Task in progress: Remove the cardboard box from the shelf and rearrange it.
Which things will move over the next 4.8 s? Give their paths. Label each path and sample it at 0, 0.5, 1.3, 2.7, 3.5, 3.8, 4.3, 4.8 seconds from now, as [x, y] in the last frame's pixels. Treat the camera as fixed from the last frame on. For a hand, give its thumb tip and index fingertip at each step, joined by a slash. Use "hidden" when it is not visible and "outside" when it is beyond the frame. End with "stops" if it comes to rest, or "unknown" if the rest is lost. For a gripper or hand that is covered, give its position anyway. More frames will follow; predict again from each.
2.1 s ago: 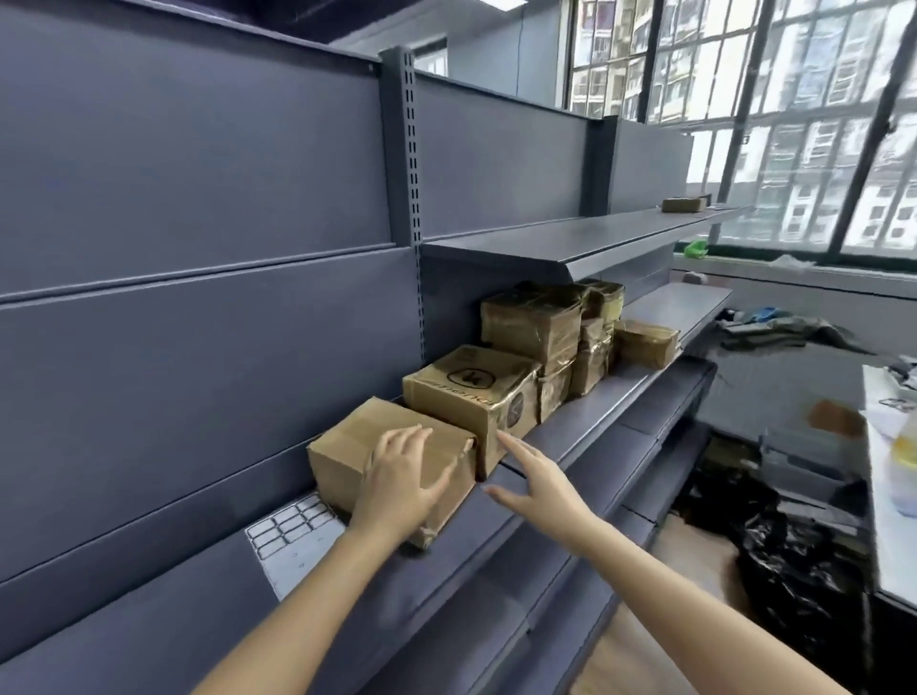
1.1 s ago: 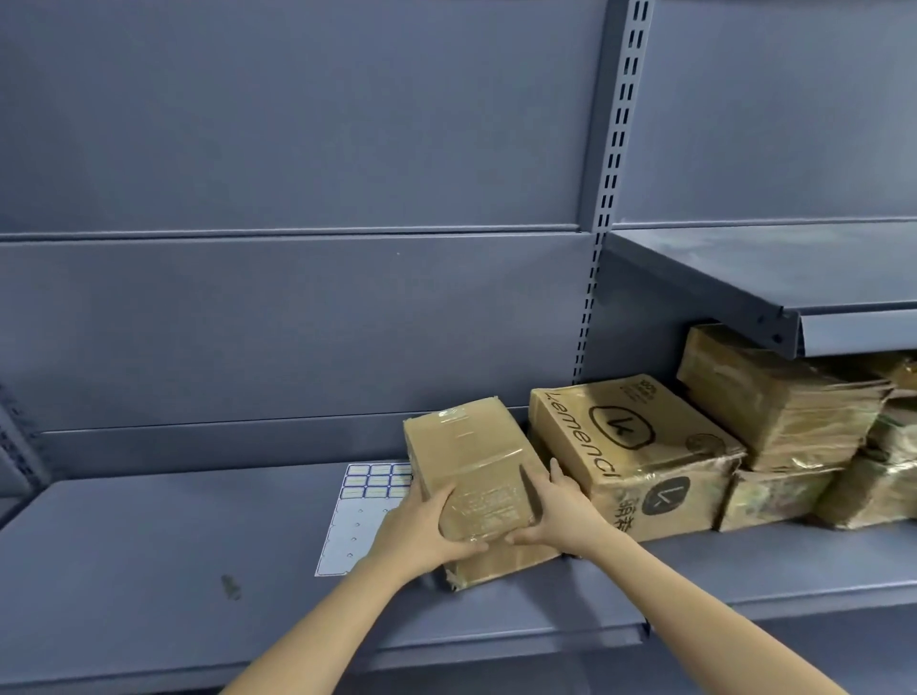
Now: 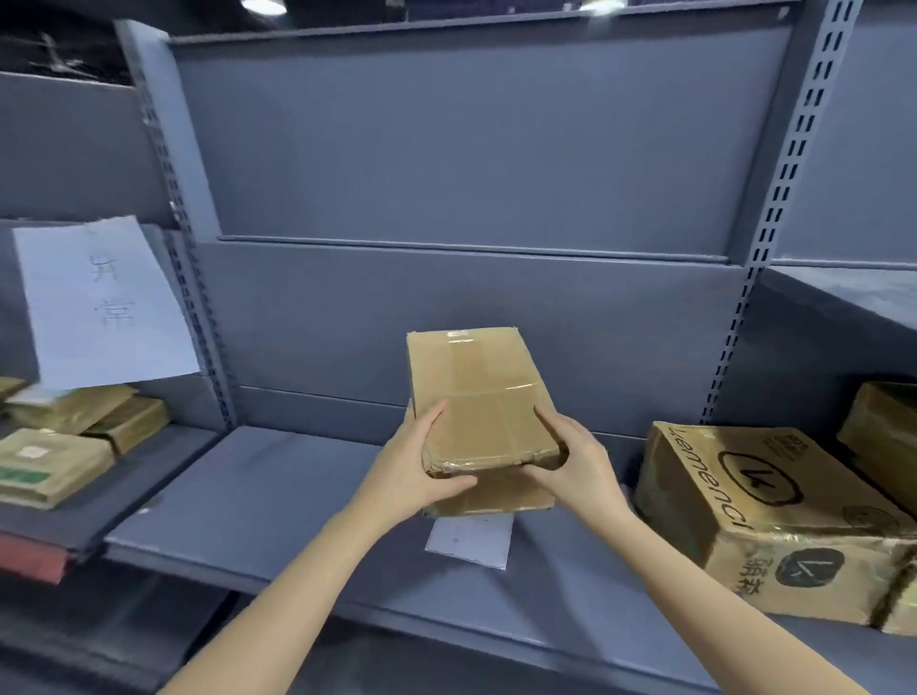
plain brown taped cardboard box: [480, 418] [151, 497] outside outside outside outside outside outside
left hand: [478, 475]/[446, 394] [111, 561]/[46, 491] outside outside outside outside outside outside
right hand: [515, 467]/[532, 401] [190, 547]/[204, 445] outside outside outside outside outside outside

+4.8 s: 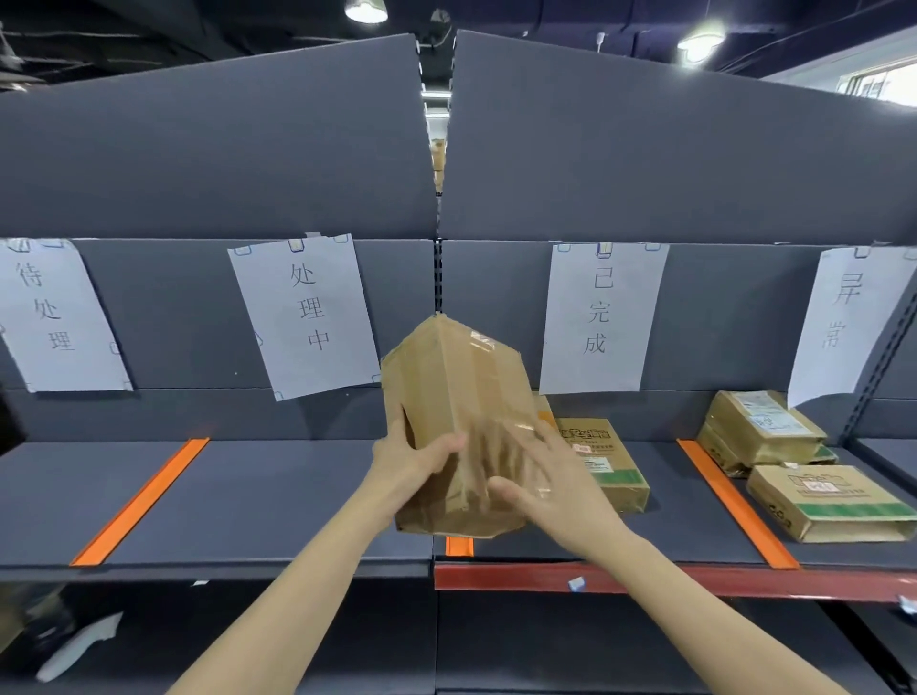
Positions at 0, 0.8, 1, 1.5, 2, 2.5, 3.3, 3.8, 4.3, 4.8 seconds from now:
plain brown taped cardboard box: [458, 426] [490, 405] [494, 397] [498, 401] [495, 407] [497, 443] [670, 440] [701, 454] [679, 461] [660, 462]
left hand: [471, 429]/[424, 398] [452, 451]/[474, 379] [477, 449]/[488, 382] [493, 448]/[408, 350] [482, 477]/[425, 386] [472, 546]/[410, 423] [695, 489]/[623, 398] [758, 477]/[677, 412] [721, 469]/[663, 415] [698, 467]/[637, 421]
right hand: [481, 480]/[495, 412] [508, 450]/[554, 377] [489, 462]/[559, 371] [531, 456]/[564, 387] [571, 452]/[575, 409] [525, 546]/[576, 439] [734, 501]/[770, 421] [771, 482]/[789, 420] [742, 473]/[751, 425] [721, 471]/[721, 428]

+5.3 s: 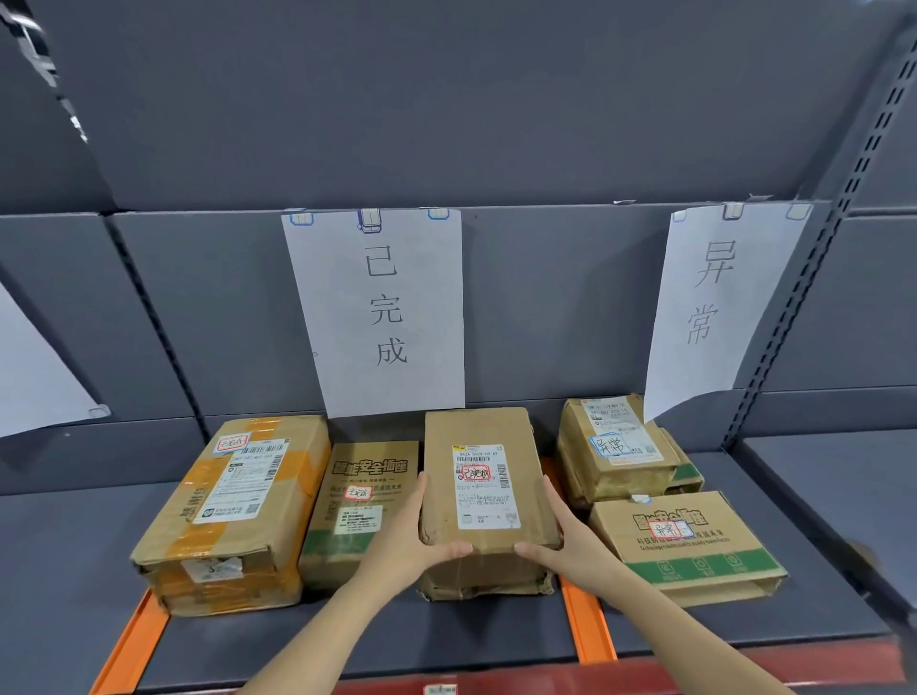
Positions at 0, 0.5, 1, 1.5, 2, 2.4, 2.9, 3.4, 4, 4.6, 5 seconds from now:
left hand: [481, 546]/[423, 465] [471, 533]/[438, 462] [581, 579]/[581, 507] outside outside outside outside outside outside outside outside
right hand: [514, 544]/[543, 475] [516, 537]/[532, 464] [673, 630]/[706, 559] outside outside outside outside outside outside outside outside

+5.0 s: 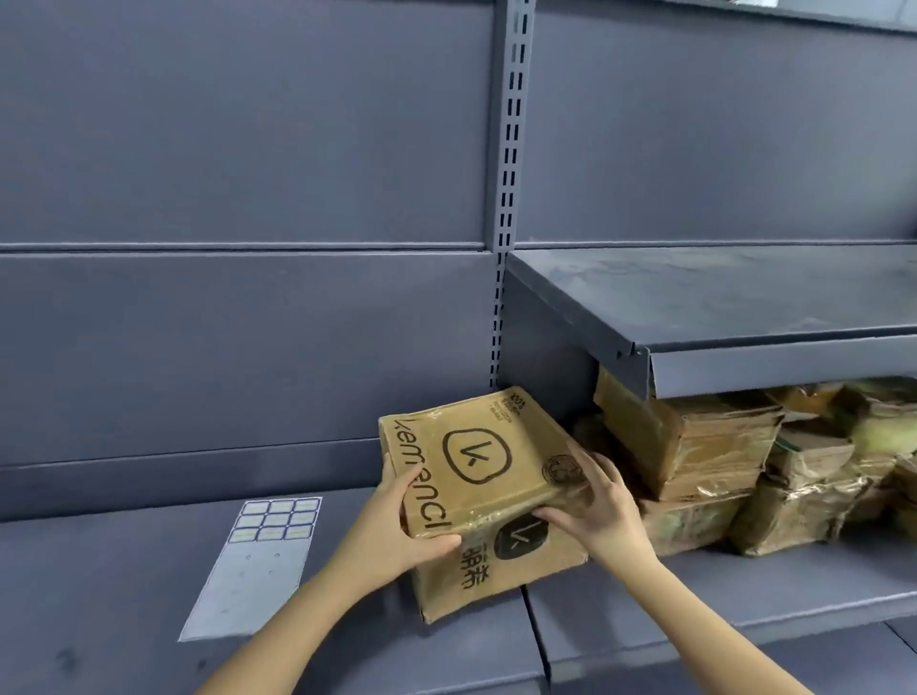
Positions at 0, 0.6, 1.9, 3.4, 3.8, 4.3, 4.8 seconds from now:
kemenci printed cardboard box: [483, 497] [23, 663] hidden hidden outside outside outside
left hand: [462, 535]/[423, 450] outside unknown
right hand: [532, 514]/[565, 440] [77, 676]/[129, 505] unknown

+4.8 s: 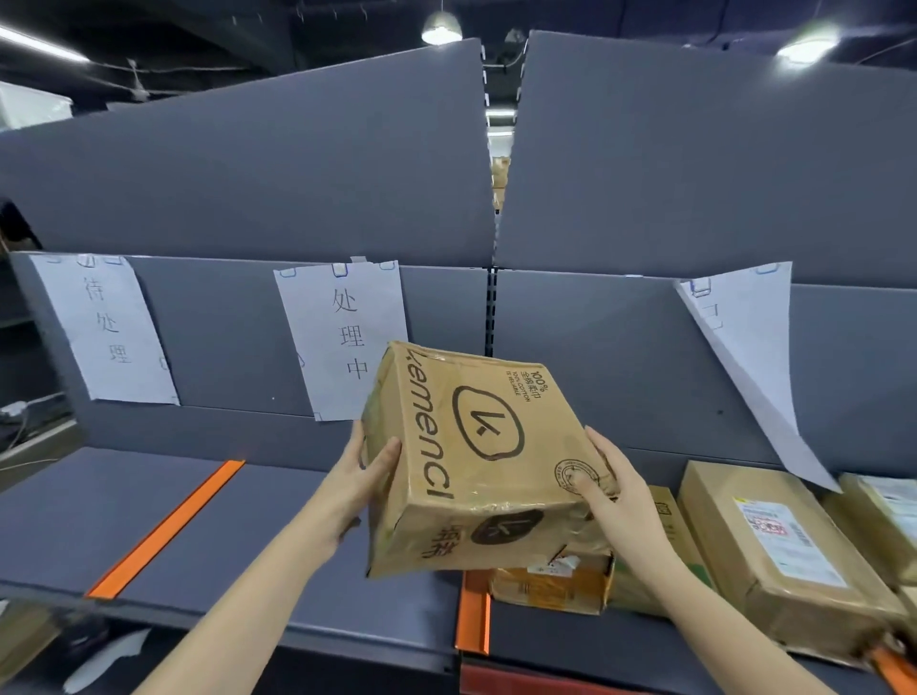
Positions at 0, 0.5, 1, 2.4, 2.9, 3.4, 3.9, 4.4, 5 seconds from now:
kemenci printed cardboard box: [484, 461] [483, 430] [476, 421] [534, 417] [513, 439] [579, 494] [609, 466] [616, 459] [572, 448]
left hand: [409, 429]/[373, 402] [421, 427]/[380, 379] [457, 439]/[374, 371] [441, 416]/[432, 390] [431, 430]/[404, 416] [519, 473]/[477, 404] [547, 432]/[503, 374] [561, 427]/[523, 366] [528, 445]/[502, 388]
right hand: [574, 474]/[581, 428] [573, 452]/[568, 426] [526, 443]/[539, 379] [657, 425]/[647, 393] [601, 526]/[632, 410] [650, 505]/[659, 469] [696, 472]/[693, 436] [691, 450]/[692, 434] [623, 455]/[632, 430]

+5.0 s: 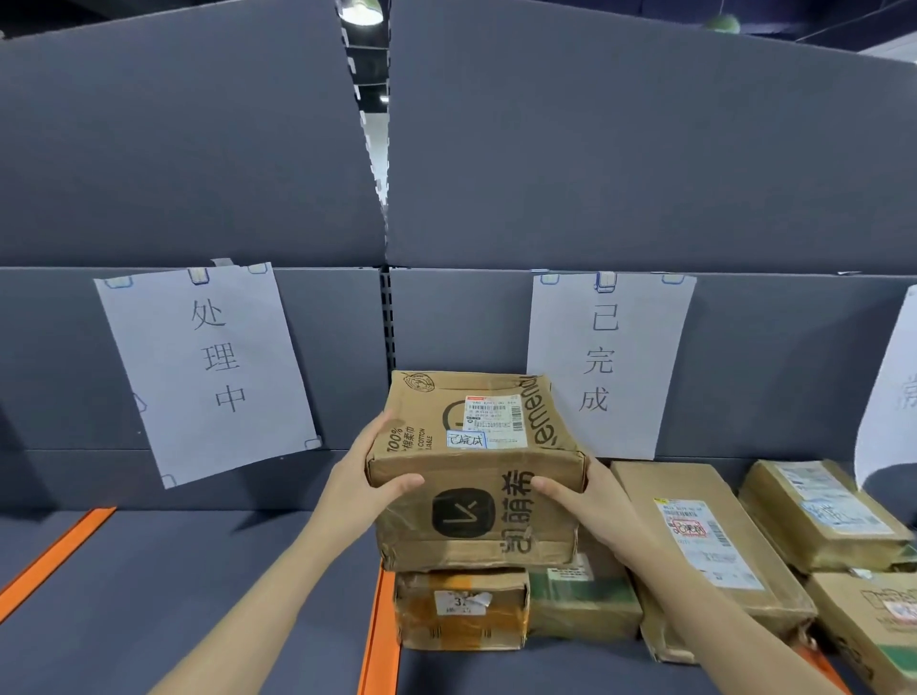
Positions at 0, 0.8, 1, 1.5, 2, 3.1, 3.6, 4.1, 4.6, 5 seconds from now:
left hand: [422, 475]/[393, 409] [425, 485]/[393, 418] [427, 484]/[392, 417] [461, 477]/[453, 414] outside unknown
right hand: [529, 477]/[540, 445] [527, 488]/[545, 441] [530, 489]/[552, 439] [564, 499]/[588, 427] outside unknown

